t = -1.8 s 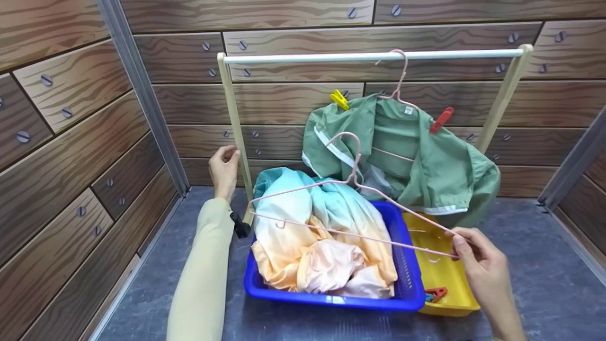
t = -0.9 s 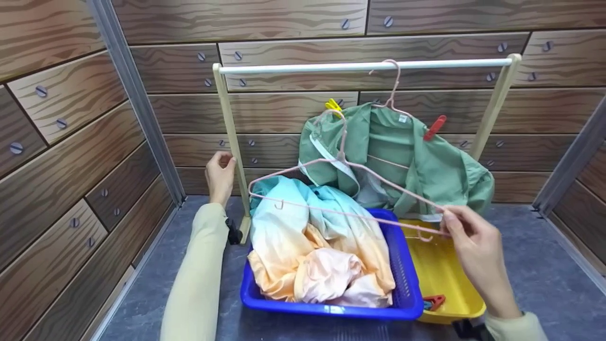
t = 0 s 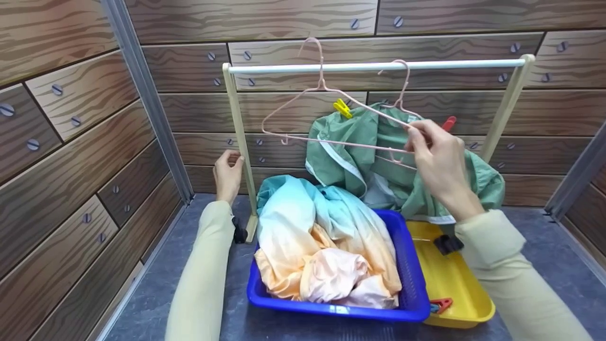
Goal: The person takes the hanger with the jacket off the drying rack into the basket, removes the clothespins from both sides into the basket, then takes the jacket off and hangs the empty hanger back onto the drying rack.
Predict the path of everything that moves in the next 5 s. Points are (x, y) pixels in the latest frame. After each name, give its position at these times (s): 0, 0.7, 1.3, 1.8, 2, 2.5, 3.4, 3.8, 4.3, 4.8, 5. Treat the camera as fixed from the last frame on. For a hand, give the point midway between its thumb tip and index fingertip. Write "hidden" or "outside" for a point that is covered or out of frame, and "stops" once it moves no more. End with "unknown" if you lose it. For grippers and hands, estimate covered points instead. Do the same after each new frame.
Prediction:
pink wire hanger: (327, 108) (311, 121) (298, 125) (298, 127) (298, 127) (293, 128) stops
left hand: (253, 161) (253, 161) (253, 163) (253, 165) (256, 169) (293, 198) (290, 211) (291, 195) (306, 197) (311, 253) (307, 254)
right hand: (412, 136) (391, 145) (372, 163) (381, 169) (382, 181) (367, 209) (358, 212) (353, 211) (362, 219) (368, 260) (375, 270)

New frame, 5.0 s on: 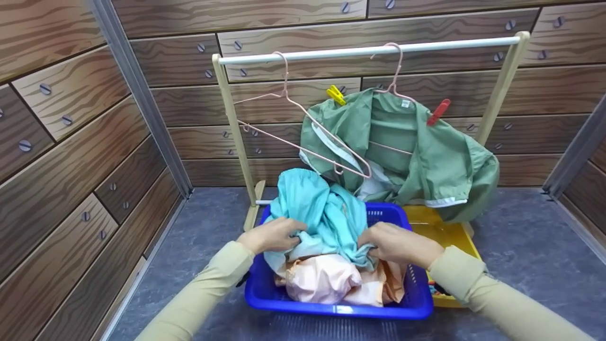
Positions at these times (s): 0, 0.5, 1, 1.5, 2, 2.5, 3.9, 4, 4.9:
blue plastic basket: (339, 267) (339, 267) (339, 267) (339, 267) (339, 267) (339, 267) (339, 267) (339, 269) (334, 252)
left hand: (306, 242) (309, 244) (310, 207) (298, 208) (297, 198) (303, 198) (280, 219) (275, 220) (273, 219)
right hand: (374, 255) (372, 255) (356, 207) (352, 208) (350, 199) (365, 208) (397, 229) (405, 231) (405, 227)

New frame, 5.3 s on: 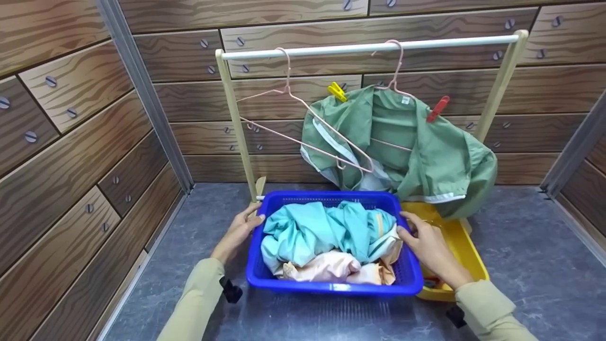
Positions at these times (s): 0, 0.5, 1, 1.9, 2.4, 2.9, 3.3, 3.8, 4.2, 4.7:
green jacket with white trim: (400, 149) (400, 149) (395, 148) (395, 147) (407, 134) (427, 143) (431, 148) (433, 156) (443, 177) (435, 206)
pink wire hanger: (393, 92) (393, 92) (393, 92) (391, 92) (405, 71) (438, 75) (437, 84) (436, 97) (454, 126) (485, 195)
red clothespin: (437, 109) (437, 109) (437, 109) (437, 109) (457, 86) (496, 87) (497, 95) (499, 107) (508, 141) (521, 205)
yellow clothespin: (337, 92) (337, 92) (337, 92) (337, 92) (344, 76) (362, 82) (364, 91) (360, 107) (379, 131) (402, 194)
left hand: (274, 213) (252, 180) (252, 153) (252, 153) (252, 153) (252, 152) (296, 111) (362, 123) (375, 149) (388, 200)
right hand: (405, 222) (442, 190) (482, 160) (455, 134) (477, 112) (515, 113) (515, 120) (519, 133) (521, 166) (520, 218)

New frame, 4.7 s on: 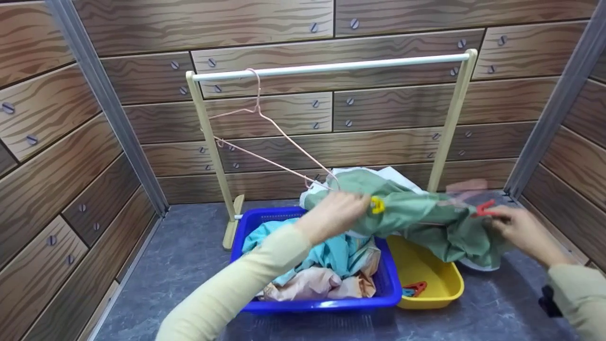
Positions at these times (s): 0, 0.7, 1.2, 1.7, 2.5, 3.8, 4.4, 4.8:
green jacket with white trim: (409, 214) (356, 210) (338, 212) (326, 209) (333, 226) (337, 233) (336, 228) (331, 221)
pink wire hanger: (453, 202) (356, 220) (314, 184) (299, 169) (307, 192) (321, 216) (304, 200) (290, 190)
red clothespin: (486, 209) (409, 213) (370, 184) (356, 171) (362, 195) (377, 232) (441, 227) (463, 252)
yellow clothespin: (377, 205) (287, 225) (242, 203) (228, 188) (235, 211) (240, 226) (230, 219) (220, 216)
left hand: (364, 211) (284, 230) (245, 213) (233, 204) (240, 226) (247, 235) (237, 232) (228, 232)
right hand: (487, 221) (435, 215) (407, 202) (400, 195) (403, 216) (385, 236) (446, 228) (462, 251)

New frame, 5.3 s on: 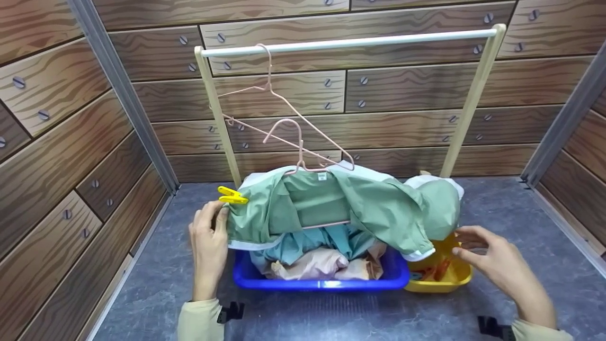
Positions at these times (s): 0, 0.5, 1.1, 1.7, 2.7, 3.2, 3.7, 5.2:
green jacket with white trim: (341, 204) (344, 208) (350, 206) (352, 209) (353, 210) (359, 204) (348, 207) (347, 207)
pink wire hanger: (302, 171) (311, 176) (311, 176) (317, 178) stops
yellow clothespin: (233, 196) (240, 197) (240, 197) (238, 198) (239, 196) (292, 211) (388, 231) hidden
left hand: (239, 211) (247, 211) (247, 211) (250, 211) stops
right hand: (456, 242) (450, 233) (286, 229) (244, 202) (244, 200) (298, 215) (396, 234) (399, 212)

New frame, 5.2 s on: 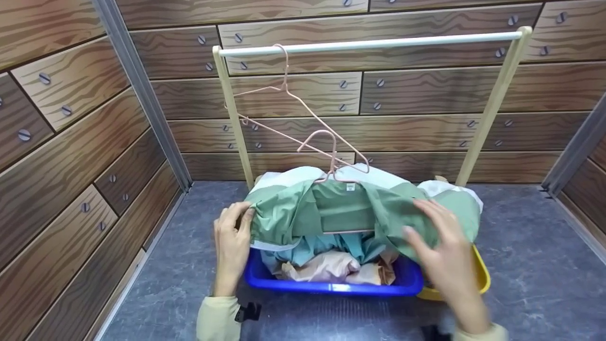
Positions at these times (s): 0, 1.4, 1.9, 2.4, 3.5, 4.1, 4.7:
green jacket with white trim: (361, 210) (357, 204) (353, 209) (349, 210) stops
pink wire hanger: (332, 181) (337, 192) (325, 193) (319, 186) (324, 183) (332, 186) (336, 195)
right hand: (415, 218) (459, 213) (451, 213) unknown

